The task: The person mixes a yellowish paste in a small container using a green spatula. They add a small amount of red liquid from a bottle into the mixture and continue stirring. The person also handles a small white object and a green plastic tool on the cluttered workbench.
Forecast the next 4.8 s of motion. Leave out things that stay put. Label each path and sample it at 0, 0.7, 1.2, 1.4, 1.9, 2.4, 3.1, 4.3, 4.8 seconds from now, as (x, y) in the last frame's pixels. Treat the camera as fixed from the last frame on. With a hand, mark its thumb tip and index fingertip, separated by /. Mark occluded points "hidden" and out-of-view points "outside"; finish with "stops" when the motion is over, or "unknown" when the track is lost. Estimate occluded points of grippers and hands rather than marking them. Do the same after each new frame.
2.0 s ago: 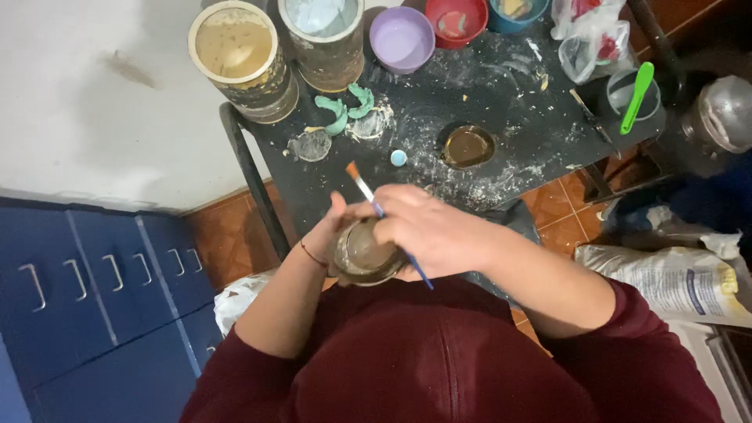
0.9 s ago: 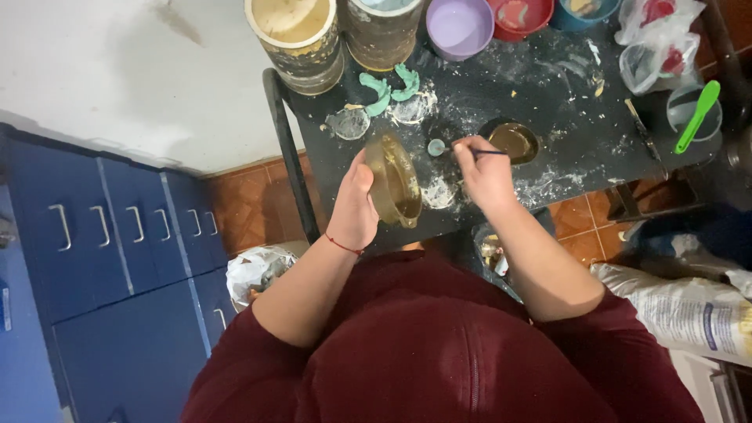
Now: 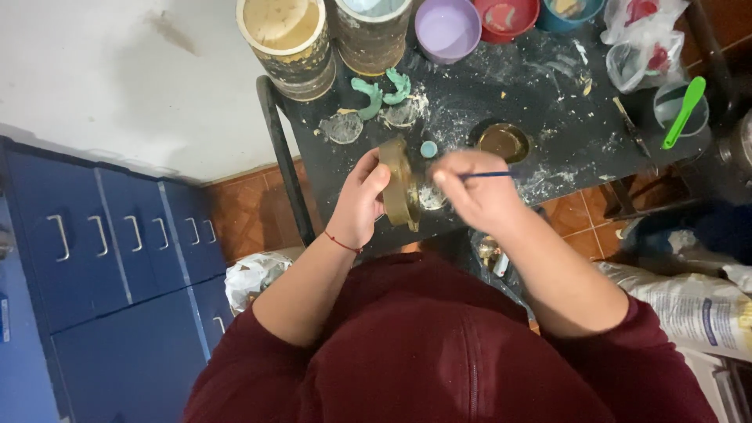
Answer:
large brass flask half with lugs: (398, 183) (399, 178) (391, 167) (397, 179) (397, 175) (393, 149) (569, 140) hidden hidden
blue-handled paintbrush: (468, 175) (470, 180) (492, 172) (467, 168) (500, 184) (530, 218) hidden hidden hidden
small light-blue cap: (429, 149) (429, 149) (429, 149) (429, 149) (429, 149) (429, 149) (429, 149) outside outside
left hand: (384, 166)/(396, 151) (395, 186)/(393, 137) (378, 184)/(381, 125) (377, 174)/(401, 143) (375, 160)/(418, 158) (375, 169)/(373, 118) (435, 192)/(428, 157) outside outside
right hand: (441, 168)/(437, 166) (442, 174)/(437, 169) (473, 166)/(459, 168) (448, 166)/(438, 154) (481, 167)/(469, 167) (503, 204)/(485, 196) (564, 178)/(576, 123) unknown

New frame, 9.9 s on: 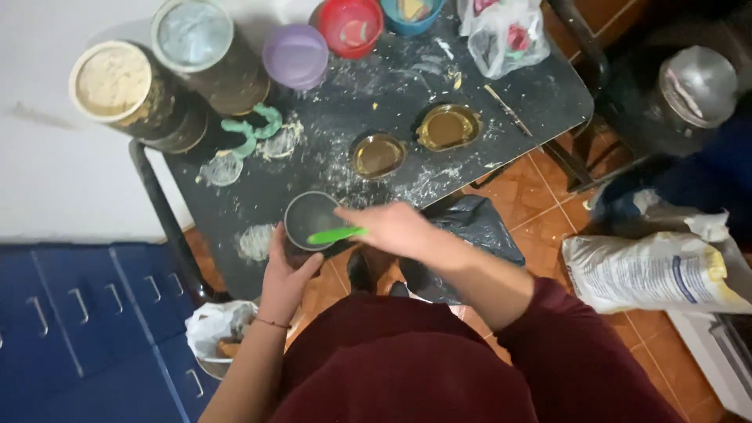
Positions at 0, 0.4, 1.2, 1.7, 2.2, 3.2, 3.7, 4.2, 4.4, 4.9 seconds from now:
large brass flask half with lugs: (448, 127) (439, 138) (468, 122) stops
small brass flask half: (378, 155) (378, 155) (387, 152) (410, 155) stops
green plastic spatula: (341, 235) (423, 128) (357, 153) (406, 119) (416, 110) (417, 94) stops
gray mixing bowl: (314, 220) (319, 223) (317, 193) (342, 166) stops
green dental impression: (242, 137) (242, 137) (242, 137) (242, 137) (259, 117) (317, 113) stops
green dental impression: (269, 122) (269, 122) (269, 122) (269, 122) (286, 118) (343, 107) stops
metal plaster knife: (508, 110) (508, 110) (508, 110) (508, 110) (508, 110) hidden hidden (314, 204) (274, 217) (274, 216)
left hand: (317, 258)/(283, 224) (305, 245)/(290, 212) (308, 217)/(298, 184) (311, 160)/(293, 136) (294, 141)/(284, 128) (283, 196)/(278, 168) (268, 317)/(255, 299) (198, 342)/(191, 326) (163, 330)/(158, 317) (198, 230)/(187, 212)
right hand: (363, 225)/(351, 208) (437, 166)/(436, 125) (392, 178)/(370, 147) (405, 154)/(410, 119) (415, 132)/(432, 118) (531, 135)/(538, 119) (564, 126)/(562, 110) (277, 213)/(294, 226) (224, 230)/(246, 238) (262, 231)/(263, 221)

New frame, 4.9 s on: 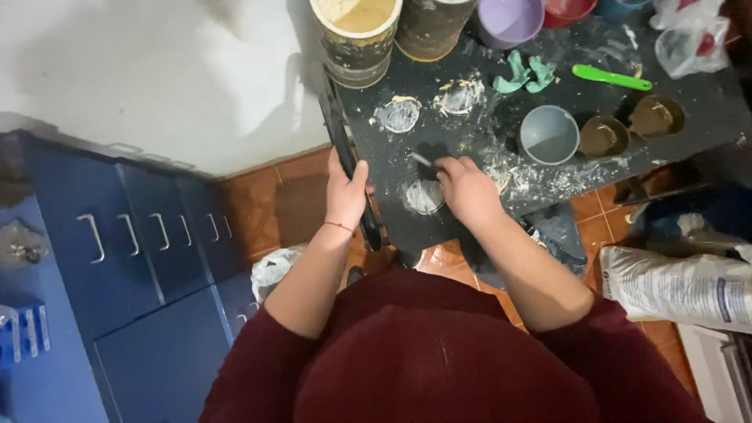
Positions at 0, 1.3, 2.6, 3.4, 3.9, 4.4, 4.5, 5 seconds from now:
metal plaster knife: (432, 166) (419, 116) (434, 108) (466, 103) (468, 81) (478, 94) (474, 118) (500, 92)
right hand: (441, 178)/(441, 167) (424, 127)/(418, 120) (433, 127)/(431, 121) (463, 126)/(463, 120) (463, 108)/(459, 99) (474, 111)/(477, 108) (472, 124)/(475, 120) (484, 117)/(486, 115)

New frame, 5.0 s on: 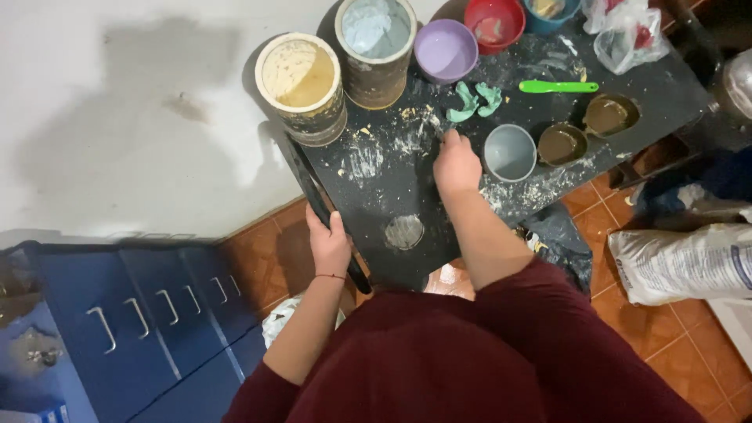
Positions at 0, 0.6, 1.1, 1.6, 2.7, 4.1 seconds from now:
metal plaster knife: (445, 133) (683, 122) (627, 113) (627, 113) (627, 113) hidden
left hand: (335, 215)/(315, 199) (334, 212)/(317, 198) (330, 216)/(308, 205) (331, 214)/(309, 201) (324, 235)/(325, 228) (283, 392)/(290, 384)
right hand: (443, 151)/(446, 148) (656, 134)/(668, 121) (569, 118)/(565, 102) (368, 148)/(400, 106) (428, 173)/(402, 179) (324, 358)/(328, 372)

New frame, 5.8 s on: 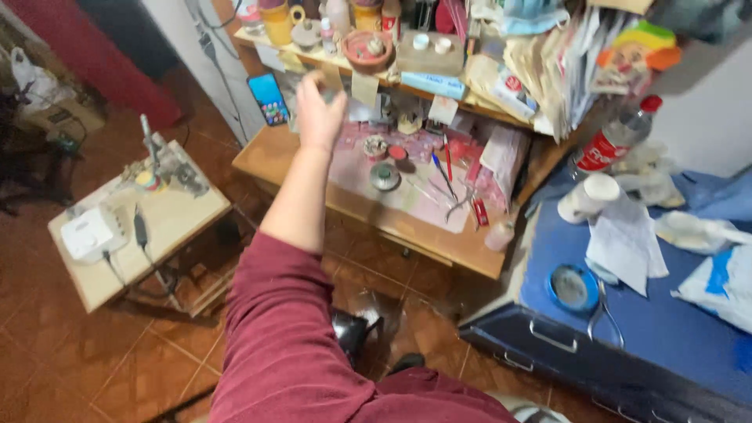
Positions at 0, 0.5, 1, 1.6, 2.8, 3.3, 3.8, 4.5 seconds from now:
small translucent plastic bottle: (330, 41) (320, 14) (493, 202) outside outside outside outside outside
left hand: (345, 94)/(321, 77) (329, 19)/(305, 17) (490, 218)/(490, 178) outside outside outside outside outside

